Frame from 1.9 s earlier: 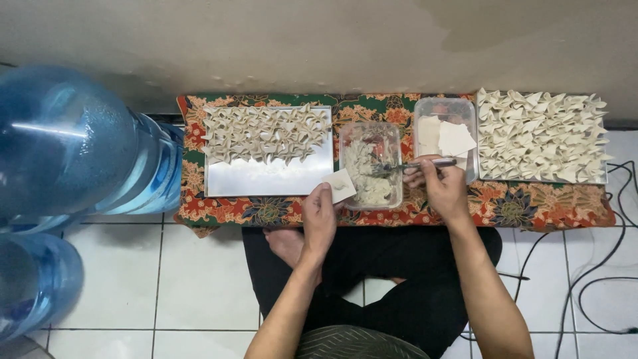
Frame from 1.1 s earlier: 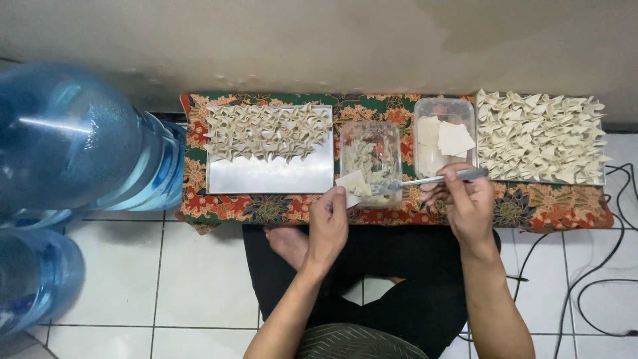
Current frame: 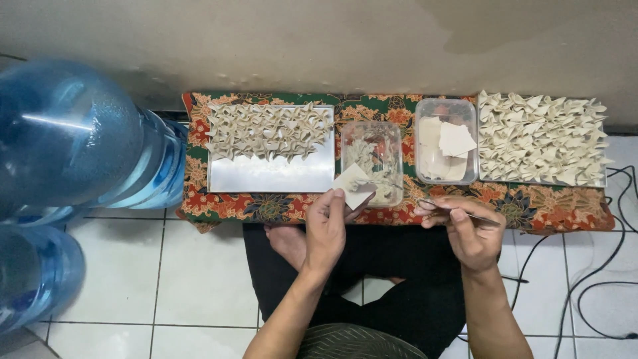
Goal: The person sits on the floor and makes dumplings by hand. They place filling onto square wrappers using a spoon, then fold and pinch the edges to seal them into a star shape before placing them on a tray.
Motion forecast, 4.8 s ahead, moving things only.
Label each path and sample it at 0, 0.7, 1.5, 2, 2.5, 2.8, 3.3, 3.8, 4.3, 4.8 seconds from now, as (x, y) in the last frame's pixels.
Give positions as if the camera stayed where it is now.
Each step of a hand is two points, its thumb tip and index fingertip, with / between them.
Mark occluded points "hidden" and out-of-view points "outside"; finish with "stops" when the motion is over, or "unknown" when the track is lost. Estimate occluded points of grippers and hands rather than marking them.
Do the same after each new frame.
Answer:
metal fork: (431, 203) (423, 201) (426, 200) (439, 202) (439, 218) (433, 217) (435, 220) (439, 221) (455, 221) (459, 224)
left hand: (339, 194)/(355, 202) (339, 194)/(354, 203) (332, 196)/(348, 190) (337, 199)/(350, 212) (342, 202)/(357, 189) (334, 198)/(355, 189) (331, 198)/(350, 186) (345, 203)/(362, 204) (341, 203)/(357, 213) (339, 201)/(358, 199)
right hand: (458, 210)/(441, 206) (450, 207)/(436, 202) (450, 207)/(436, 197) (462, 211)/(451, 201) (455, 237)/(444, 227) (453, 233)/(440, 217) (448, 236)/(441, 228) (459, 236)/(451, 226) (476, 233)/(470, 220) (473, 242)/(471, 231)

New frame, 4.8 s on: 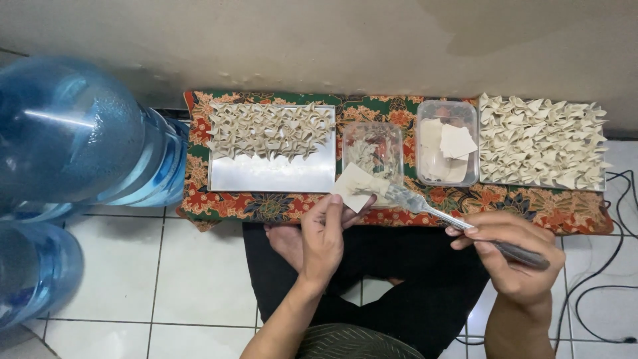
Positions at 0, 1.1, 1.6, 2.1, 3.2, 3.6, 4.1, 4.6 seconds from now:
left hand: (341, 200)/(360, 198) (342, 201)/(356, 211) (342, 203)/(358, 209) (346, 202)/(359, 212) stops
right hand: (474, 242)/(473, 231) (484, 230)/(479, 216) (476, 242)/(473, 235) (491, 236)/(487, 231) (480, 237)/(480, 229) (486, 234)/(484, 227) (481, 230)/(479, 218) (496, 229)/(491, 222)

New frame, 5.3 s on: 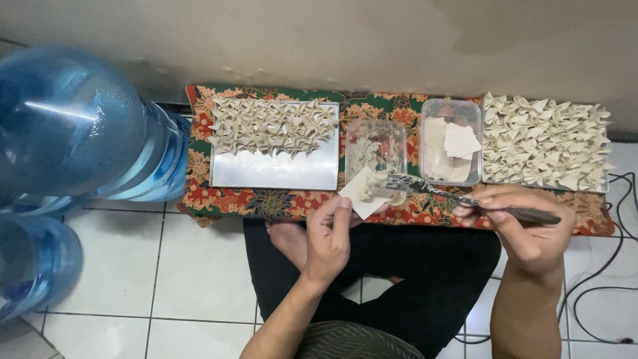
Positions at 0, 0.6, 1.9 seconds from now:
metal fork: (469, 201) (466, 204) (488, 185)
left hand: (348, 204)/(360, 217) (350, 205)/(366, 211) (346, 204)/(363, 201)
right hand: (492, 217)/(488, 204) (491, 220)/(484, 206) (518, 202)/(519, 191)

